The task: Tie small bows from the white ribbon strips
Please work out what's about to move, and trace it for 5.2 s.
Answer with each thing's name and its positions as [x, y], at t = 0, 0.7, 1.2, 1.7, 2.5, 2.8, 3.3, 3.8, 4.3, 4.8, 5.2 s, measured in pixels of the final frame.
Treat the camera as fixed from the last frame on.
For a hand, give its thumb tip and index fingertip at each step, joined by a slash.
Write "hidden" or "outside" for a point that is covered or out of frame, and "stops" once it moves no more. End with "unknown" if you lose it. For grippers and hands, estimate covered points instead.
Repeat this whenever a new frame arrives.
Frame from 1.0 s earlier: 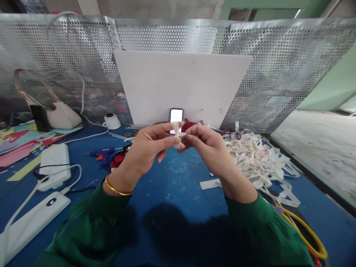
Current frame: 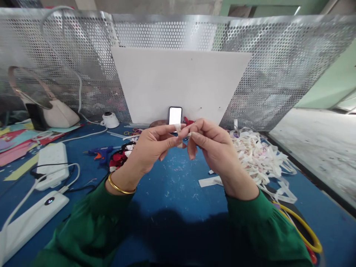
small white ribbon strip: [180, 132] [182, 142] [177, 134] [181, 142] [181, 134] [175, 132] [174, 129] [177, 133] [178, 134] [177, 134] [174, 131]
left hand: [186, 139]/[186, 127] [181, 131]/[188, 136] [174, 123]/[188, 142] [183, 134]/[183, 142] [185, 138]/[184, 137] [178, 131]/[177, 130] [177, 130]/[177, 131] [180, 137]/[180, 139] [178, 138]/[180, 139] [178, 137]/[180, 138] [178, 134]/[179, 135]
right hand: [192, 131]/[193, 138] [187, 129]/[190, 134] [177, 143]/[182, 149] [182, 133]/[186, 143] [188, 125]/[188, 132] [180, 138]/[179, 137] [189, 130]/[187, 136] [184, 135]/[182, 138] [183, 133]/[188, 133] [184, 135]/[181, 135] [184, 137]/[177, 133]

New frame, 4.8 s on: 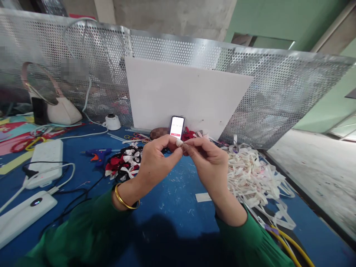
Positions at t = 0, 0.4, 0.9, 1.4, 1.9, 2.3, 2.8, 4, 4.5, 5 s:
left hand: [181, 148]/[183, 149] [181, 145]/[183, 146] [183, 147]/[185, 145] [181, 151]/[186, 148] [184, 151]/[190, 146] [183, 152]/[188, 144] [181, 149]/[189, 149] [179, 150]/[189, 142] [180, 152]/[189, 138] [174, 149]/[187, 136]
right hand: [187, 146]/[184, 146] [187, 149]/[180, 144] [190, 146]/[183, 146] [189, 150]/[188, 154] [189, 151]/[190, 156] [188, 149]/[190, 155] [186, 148]/[187, 155] [188, 149]/[184, 152] [194, 148]/[185, 150] [185, 145]/[181, 149]

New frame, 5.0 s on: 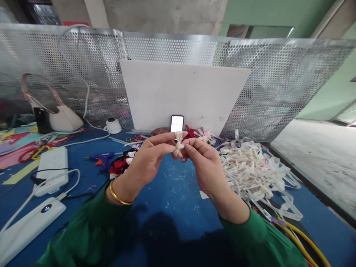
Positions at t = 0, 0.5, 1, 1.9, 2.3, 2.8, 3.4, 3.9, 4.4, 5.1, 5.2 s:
left hand: [174, 149]/[186, 135] [178, 148]/[185, 132] [177, 149]/[186, 136] [179, 151]/[188, 136] [180, 151]/[190, 140] [176, 147]/[190, 141] [184, 149]/[193, 140] [185, 147]/[185, 145] [183, 150]/[185, 142] [180, 145]/[189, 143] [181, 145]/[187, 141]
right hand: [185, 144]/[181, 149] [184, 148]/[184, 147] [192, 147]/[188, 151] [185, 145]/[188, 149] [191, 150]/[179, 149] [188, 150]/[180, 150] [189, 143]/[187, 146] [187, 144]/[186, 147] [189, 146]/[185, 152] [188, 145]/[186, 148] [188, 144]/[185, 148]

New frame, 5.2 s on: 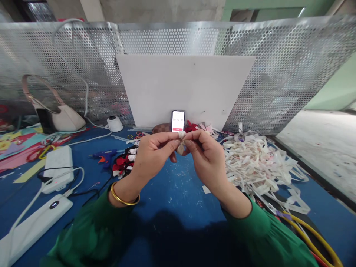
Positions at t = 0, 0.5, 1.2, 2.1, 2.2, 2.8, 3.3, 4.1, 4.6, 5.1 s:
small white ribbon strip: [181, 142] [182, 141] [182, 141] [184, 139] [183, 139] [183, 138] [181, 137] [186, 135] [183, 138] [181, 142]
left hand: [180, 141]/[186, 137] [181, 139]/[187, 135] [181, 138]/[183, 137] [180, 142]/[184, 140] [178, 141]/[183, 140] [176, 137]/[180, 138] [172, 135]/[175, 135] [181, 139]/[184, 141] [179, 138]/[180, 142] [176, 134]/[175, 141]
right hand: [187, 140]/[185, 143] [189, 140]/[186, 143] [189, 139]/[186, 143] [189, 139]/[184, 143] [188, 139]/[184, 142] [191, 140]/[193, 136] [184, 140]/[187, 138] [186, 140]/[187, 145] [184, 143]/[184, 152] [183, 147]/[181, 157]

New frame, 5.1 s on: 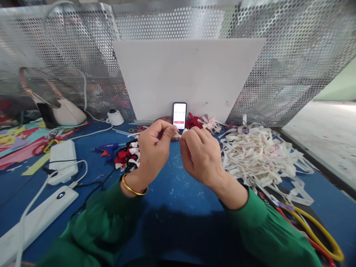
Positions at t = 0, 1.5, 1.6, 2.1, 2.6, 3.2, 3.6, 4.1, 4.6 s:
left hand: [176, 125]/[176, 133] [182, 128]/[180, 140] [182, 128]/[180, 140] [180, 124]/[181, 132] [185, 128]/[180, 136] [183, 127]/[183, 128] [185, 130]/[183, 136] [187, 132]/[177, 142] [183, 130]/[177, 137]
right hand: [183, 139]/[181, 150] [182, 141]/[187, 156] [181, 141]/[186, 156] [184, 135]/[183, 143] [181, 139]/[184, 151] [176, 138]/[181, 143] [182, 136]/[185, 148] [178, 143]/[178, 152] [182, 135]/[183, 148]

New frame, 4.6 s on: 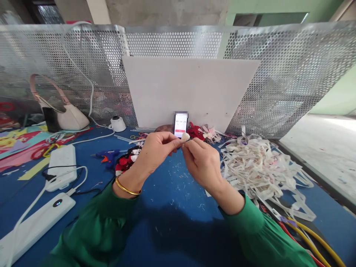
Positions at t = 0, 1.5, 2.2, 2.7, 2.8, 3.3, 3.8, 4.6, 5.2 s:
small white ribbon strip: [185, 138] [185, 143] [185, 147] [182, 144] [182, 143] [186, 144] [190, 142] stops
left hand: [187, 140]/[181, 146] [189, 142]/[183, 148] [200, 153]/[188, 154] [195, 146]/[188, 150] [193, 144]/[187, 147] [191, 140]/[186, 147] [192, 140]/[189, 138] [188, 139]/[192, 139] [187, 139]/[191, 138]
right hand: [186, 145]/[187, 157] [193, 138]/[191, 136] [192, 139]/[193, 145] [188, 138]/[188, 144] [186, 139]/[188, 142] [186, 139]/[189, 144] [196, 135]/[196, 138] [190, 141]/[189, 143] [195, 137]/[190, 143]

